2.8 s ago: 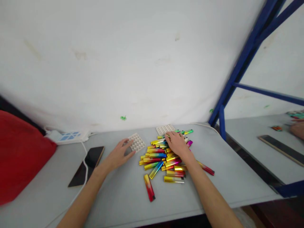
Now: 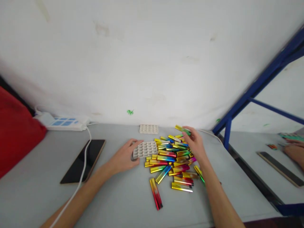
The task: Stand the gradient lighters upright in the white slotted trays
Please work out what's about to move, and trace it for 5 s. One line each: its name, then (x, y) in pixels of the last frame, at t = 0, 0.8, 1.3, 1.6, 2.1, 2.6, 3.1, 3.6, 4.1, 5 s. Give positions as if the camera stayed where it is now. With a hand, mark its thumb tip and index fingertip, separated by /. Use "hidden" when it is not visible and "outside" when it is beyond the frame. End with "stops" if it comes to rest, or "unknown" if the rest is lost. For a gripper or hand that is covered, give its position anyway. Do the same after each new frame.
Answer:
white slotted tray: (145, 149) (151, 148) stops
green-gold gradient lighter: (183, 130) (168, 141) (174, 143) (173, 142) (155, 145) (144, 140) stops
blue-gold gradient lighter: hidden hidden hidden hidden hidden hidden hidden hidden (179, 132) (168, 142)
left hand: (137, 158)/(144, 141) (144, 155)/(148, 142) (143, 156)/(143, 141) (144, 156)/(143, 143) (146, 158)/(143, 145) (146, 160)/(142, 147) (147, 159)/(142, 146) stops
right hand: (182, 132)/(182, 129) (167, 134)/(161, 135) (166, 138)/(170, 150) (167, 138)/(170, 148) (153, 142)/(159, 149) (142, 143)/(145, 143) (149, 141)/(149, 140) (185, 143)/(183, 143) (177, 130)/(177, 127) (166, 131)/(168, 147)

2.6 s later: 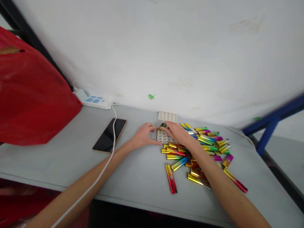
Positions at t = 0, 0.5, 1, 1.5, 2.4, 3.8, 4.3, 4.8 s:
blue-gold gradient lighter: hidden hidden hidden (203, 124) (190, 133) (160, 128) stops
red-gold gradient lighter: (171, 179) (171, 179) (171, 179) (171, 179) (171, 179) (171, 179) (171, 179) (179, 164)
right hand: (159, 130)/(162, 130) (166, 129)/(166, 128) (205, 138)/(202, 138) (201, 122)/(200, 119) (188, 121)/(187, 139) (160, 130)/(163, 132) (171, 186)/(174, 182) (181, 157)/(177, 155)

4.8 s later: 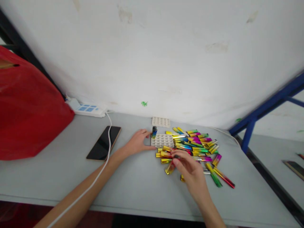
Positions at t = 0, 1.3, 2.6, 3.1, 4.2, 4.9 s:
red-gold gradient lighter: (172, 165) (164, 133) (155, 135) stops
blue-gold gradient lighter: hidden hidden (169, 150) (166, 150) (172, 140) (168, 139)
right hand: (174, 158)/(171, 156) (162, 131)/(164, 138) (173, 147)/(172, 145) (174, 148)/(171, 146) (165, 135)/(168, 146) (164, 137)/(165, 144)

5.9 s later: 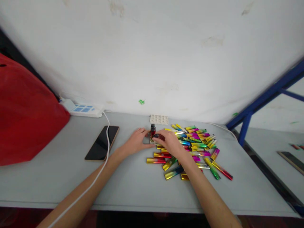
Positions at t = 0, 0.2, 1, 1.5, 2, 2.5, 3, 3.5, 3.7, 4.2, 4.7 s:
blue-gold gradient lighter: (173, 173) (173, 173) (173, 173) (171, 133) (167, 135) (165, 133) (157, 140) (154, 140) stops
green-gold gradient lighter: (169, 164) (169, 164) (169, 164) (169, 164) (169, 164) (169, 164) (169, 164) (169, 164) (169, 164) (169, 165) (171, 150)
right hand: (151, 139)/(153, 138) (149, 139)/(154, 139) (175, 175)/(171, 171) (169, 126)/(168, 132) (161, 130)/(166, 141) (162, 132)/(162, 138) (154, 139)/(159, 145) (152, 141)/(156, 141) (152, 142)/(155, 142) (172, 158)/(169, 156) (174, 152)/(171, 150)

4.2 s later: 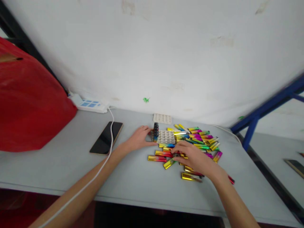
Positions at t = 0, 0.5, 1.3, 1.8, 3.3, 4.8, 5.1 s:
green-gold gradient lighter: (171, 163) (173, 148) (172, 132) (169, 136) (161, 127) stops
red-gold gradient lighter: hidden hidden hidden hidden (172, 154) (171, 135) (171, 133)
right hand: (173, 156)/(170, 154) (175, 150)/(173, 148) (169, 125)/(166, 131) (168, 126)/(169, 139) (171, 147)/(170, 146) (164, 130)/(168, 142) (166, 128)/(168, 138)

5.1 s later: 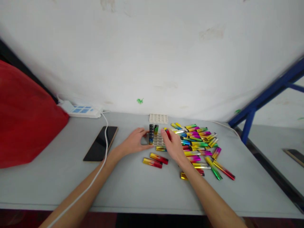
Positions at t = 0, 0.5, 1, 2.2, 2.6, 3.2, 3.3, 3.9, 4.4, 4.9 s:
red-gold gradient lighter: (167, 134) (163, 134) (156, 133) stops
blue-gold gradient lighter: (162, 149) (162, 149) (162, 149) (166, 130) (163, 133) (166, 136) (163, 135) (161, 135) (156, 136) (156, 137)
right hand: (161, 130)/(164, 139) (159, 131)/(163, 138) (156, 135)/(158, 135) (163, 126)/(162, 128) (156, 129)/(161, 138) (160, 131)/(162, 140) (158, 132)/(160, 138) (158, 135)/(160, 139) (158, 138)/(159, 140) (165, 157)/(164, 157)

